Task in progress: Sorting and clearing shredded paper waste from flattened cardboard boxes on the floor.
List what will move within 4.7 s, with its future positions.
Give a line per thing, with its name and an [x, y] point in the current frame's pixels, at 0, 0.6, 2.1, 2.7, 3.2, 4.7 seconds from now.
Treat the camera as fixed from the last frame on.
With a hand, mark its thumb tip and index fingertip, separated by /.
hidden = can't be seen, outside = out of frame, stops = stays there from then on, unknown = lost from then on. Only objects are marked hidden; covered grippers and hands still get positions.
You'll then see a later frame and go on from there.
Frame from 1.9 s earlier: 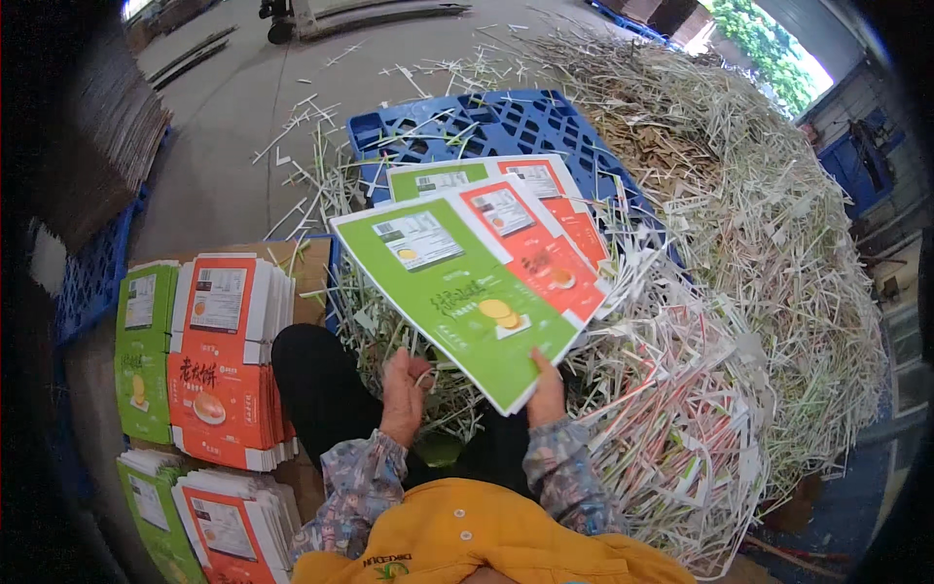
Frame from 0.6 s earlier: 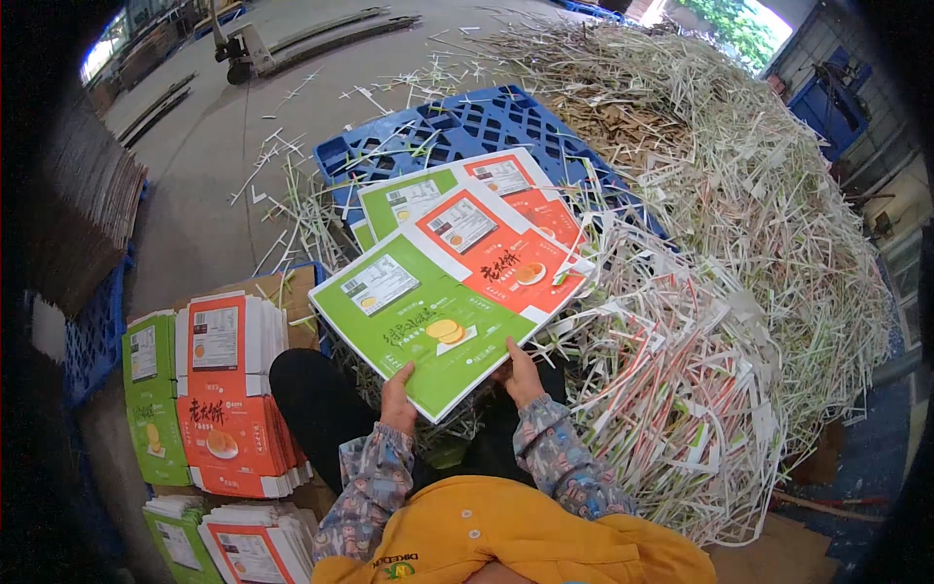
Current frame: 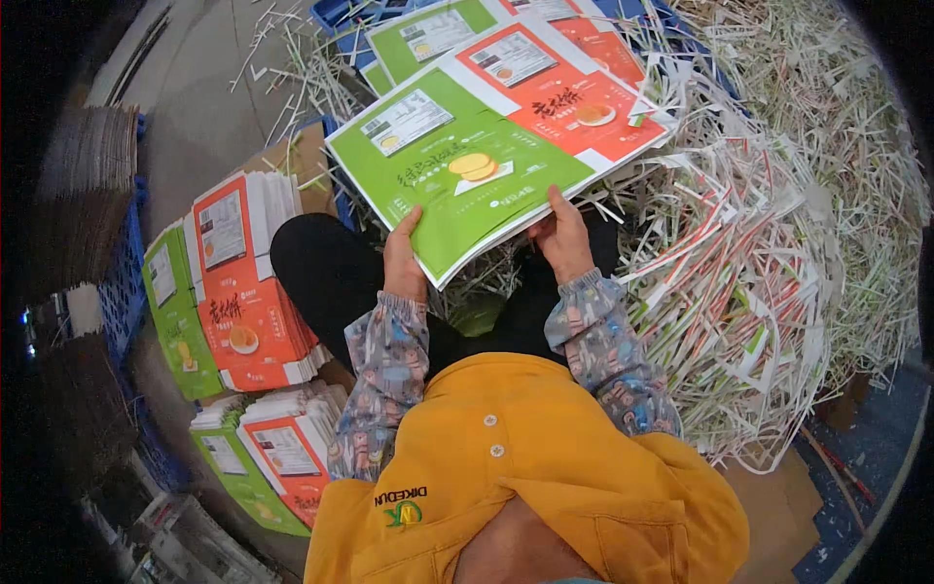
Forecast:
stack of green box blanks: [450, 161] [448, 163] [460, 166] [469, 164] [466, 162] [557, 173]
stack of orange box blanks: [558, 91] [560, 102] [559, 117] [566, 113] [565, 113] [593, 106]
white and green trim strips: [540, 213] [512, 254] hidden hidden hidden hidden
white and green trim strips: hidden hidden [396, 197] [389, 210] [394, 210] [162, 203]
left hand: [416, 210]/[420, 203] [414, 200]/[420, 193] [469, 232]/[468, 218] [477, 269]/[452, 250] [449, 273]/[446, 267] [162, 241]/[154, 237]
right hand: [555, 192]/[540, 188] [565, 204]/[566, 222] [536, 197]/[528, 192] [529, 199]/[526, 192] [530, 193]/[531, 182] [673, 208]/[661, 202]

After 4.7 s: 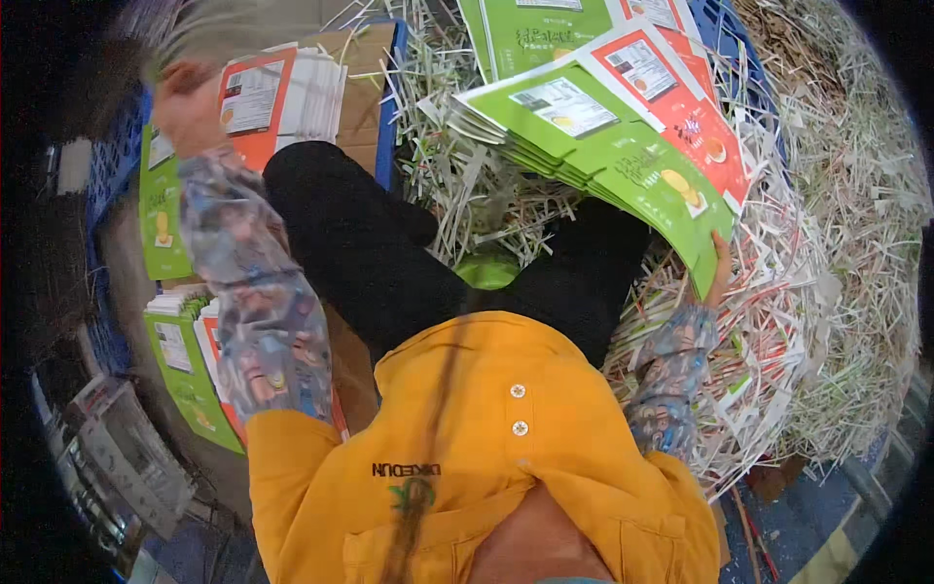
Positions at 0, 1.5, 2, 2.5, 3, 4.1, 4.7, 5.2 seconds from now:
stack of green box blanks: [620, 158] [602, 178] [593, 174] [584, 187] [531, 146] [492, 139] [515, 154] [258, 76]
stack of orange box blanks: [679, 114] [679, 115] [682, 117] [668, 112] [654, 112] [673, 131] [644, 135] [641, 140]
left hand: [186, 80]/[179, 73] [479, 68]/[471, 83] [468, 47]/[456, 44] [451, 39]/[440, 40] [505, 182]/[507, 174] [388, 137]/[400, 114] [401, 143]/[410, 115] [98, 168]/[142, 123]
right hand: [716, 233]/[704, 223] [671, 261]/[668, 251] [666, 265]/[662, 256] [682, 260]/[667, 250] [613, 225]/[598, 222] [714, 215]/[707, 207] [584, 138]/[596, 108] [563, 159]/[576, 126]

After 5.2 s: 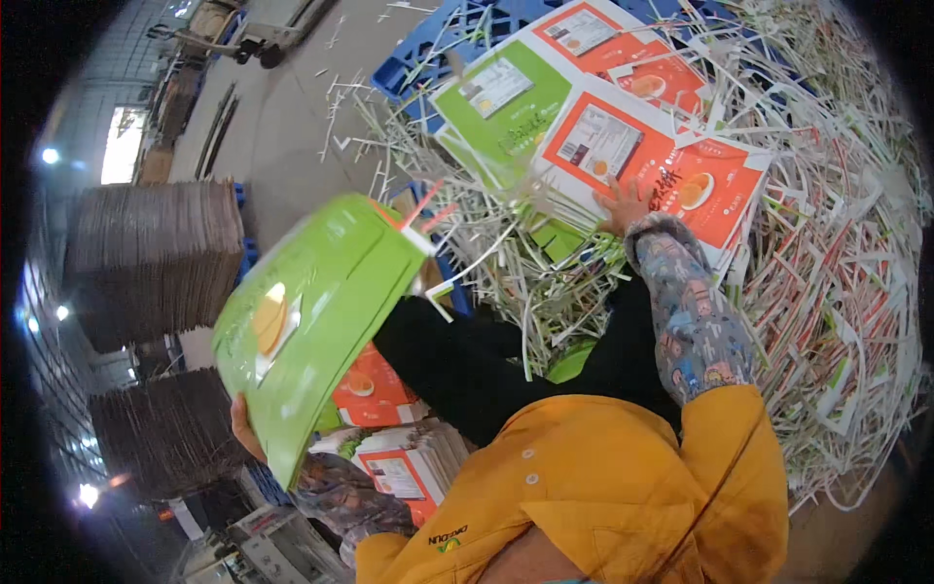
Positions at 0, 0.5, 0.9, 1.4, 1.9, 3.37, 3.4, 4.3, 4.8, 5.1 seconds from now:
stack of green box blanks: [314, 321] [402, 213] [557, 219] [564, 227] [557, 232] [600, 202] [596, 197] [524, 244] [419, 262] [372, 264]
stack of orange box blanks: [649, 172] [648, 200] stops
left hand: [246, 393]/[261, 366] [300, 306]/[313, 268] [510, 269]/[507, 244] [521, 276]/[520, 256] [520, 279]/[524, 265] [586, 256]/[600, 256] [581, 254]/[595, 254] [488, 307]/[478, 282] [383, 384]/[370, 362] [354, 387]/[343, 379]
right hand: [599, 230]/[596, 193] [651, 167]/[591, 168] [693, 217]/[684, 225] [684, 209]/[691, 220] [776, 169]/[785, 169] [605, 226]/[593, 190] [610, 216]/[596, 180] [633, 226]/[617, 229] [558, 204]/[542, 192] [503, 177]/[486, 163]

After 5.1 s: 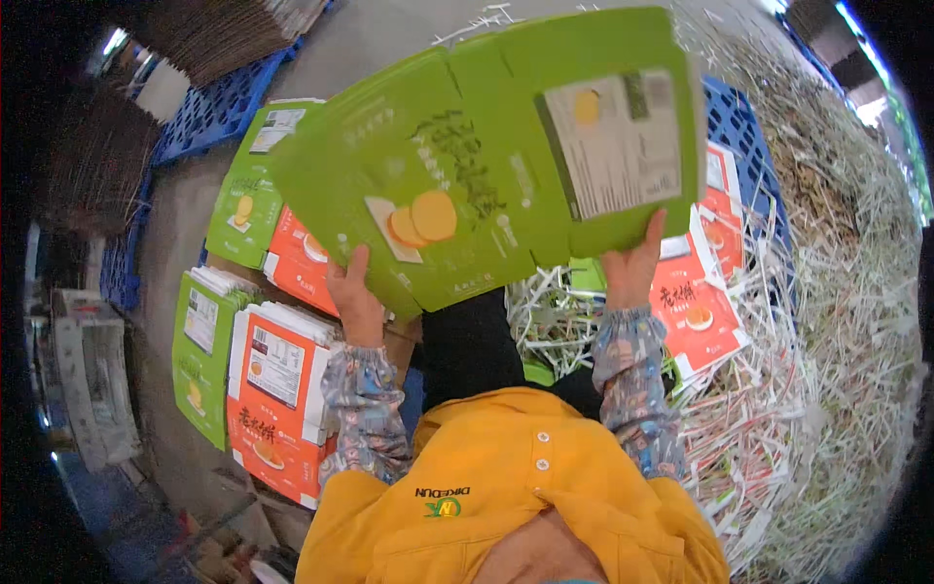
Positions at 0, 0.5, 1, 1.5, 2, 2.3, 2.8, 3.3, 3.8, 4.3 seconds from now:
stack of green box blanks: [489, 161] [490, 187] [318, 138] [221, 163] [260, 171] stops
stack of orange box blanks: [689, 299] [689, 299] [689, 299] [689, 299] [689, 299] [689, 299] [689, 299] [689, 299] [683, 282] [651, 292]
left hand: [362, 245]/[349, 227] [381, 275]/[359, 261] [286, 283]/[278, 272] [225, 245]/[219, 242] [255, 246]/[245, 255] [272, 259]/[261, 261] [262, 283]/[264, 265] [288, 188]/[276, 178] [619, 284]/[615, 299] [604, 336]/[598, 331]
right hand: [664, 216]/[647, 192] [644, 209]/[615, 183] [471, 48]/[451, 44] [396, 138]/[393, 150] [536, 167]/[533, 177] [569, 199]/[568, 207] [627, 270]/[624, 278] [711, 357]/[712, 361] [698, 350]/[700, 340] [703, 377]/[706, 377]

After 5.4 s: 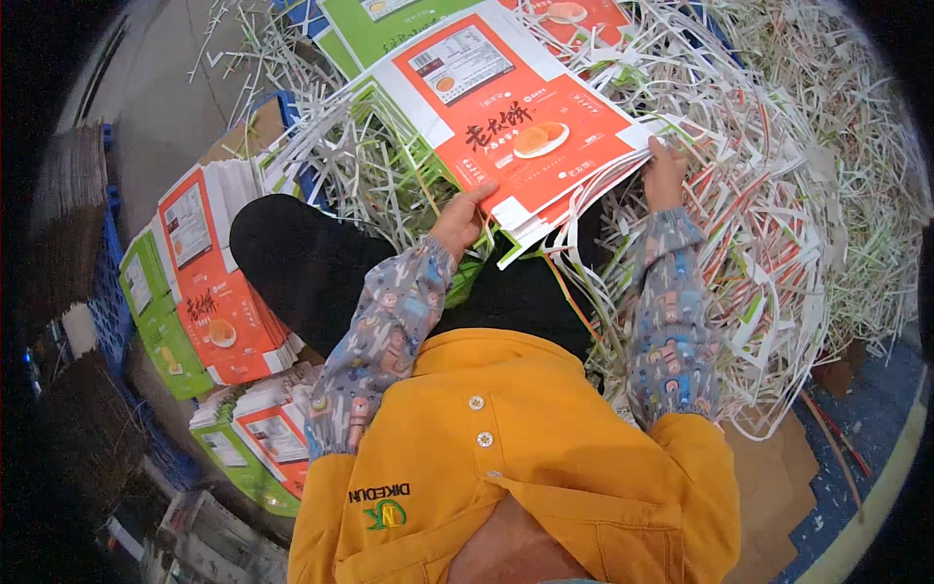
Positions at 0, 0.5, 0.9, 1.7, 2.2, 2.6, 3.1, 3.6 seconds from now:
stack of orange box blanks: [499, 117] [493, 104] [477, 99] [482, 97] [481, 93] [478, 99] [478, 99] [475, 116]
white and orange trim strips: [591, 197] [575, 216] [596, 227] [656, 146] [656, 146] [656, 146] hidden hidden
narrow white trim strip: hidden hidden [527, 202] [528, 202] [527, 203] [597, 221] [654, 187] hidden
left hand: [487, 182]/[490, 178] [502, 165]/[496, 151] [463, 146]/[459, 137] [463, 143]/[463, 132] [462, 135]/[466, 129] [460, 142]/[456, 132] [473, 142]/[473, 132] [485, 198]/[494, 208]
right hand: [645, 140]/[650, 136] [578, 179]/[575, 167] [595, 198]/[587, 185] [558, 178]/[545, 184] [554, 183]/[540, 184] [616, 208]/[611, 203] [582, 179]/[571, 175] [555, 151]/[555, 141]

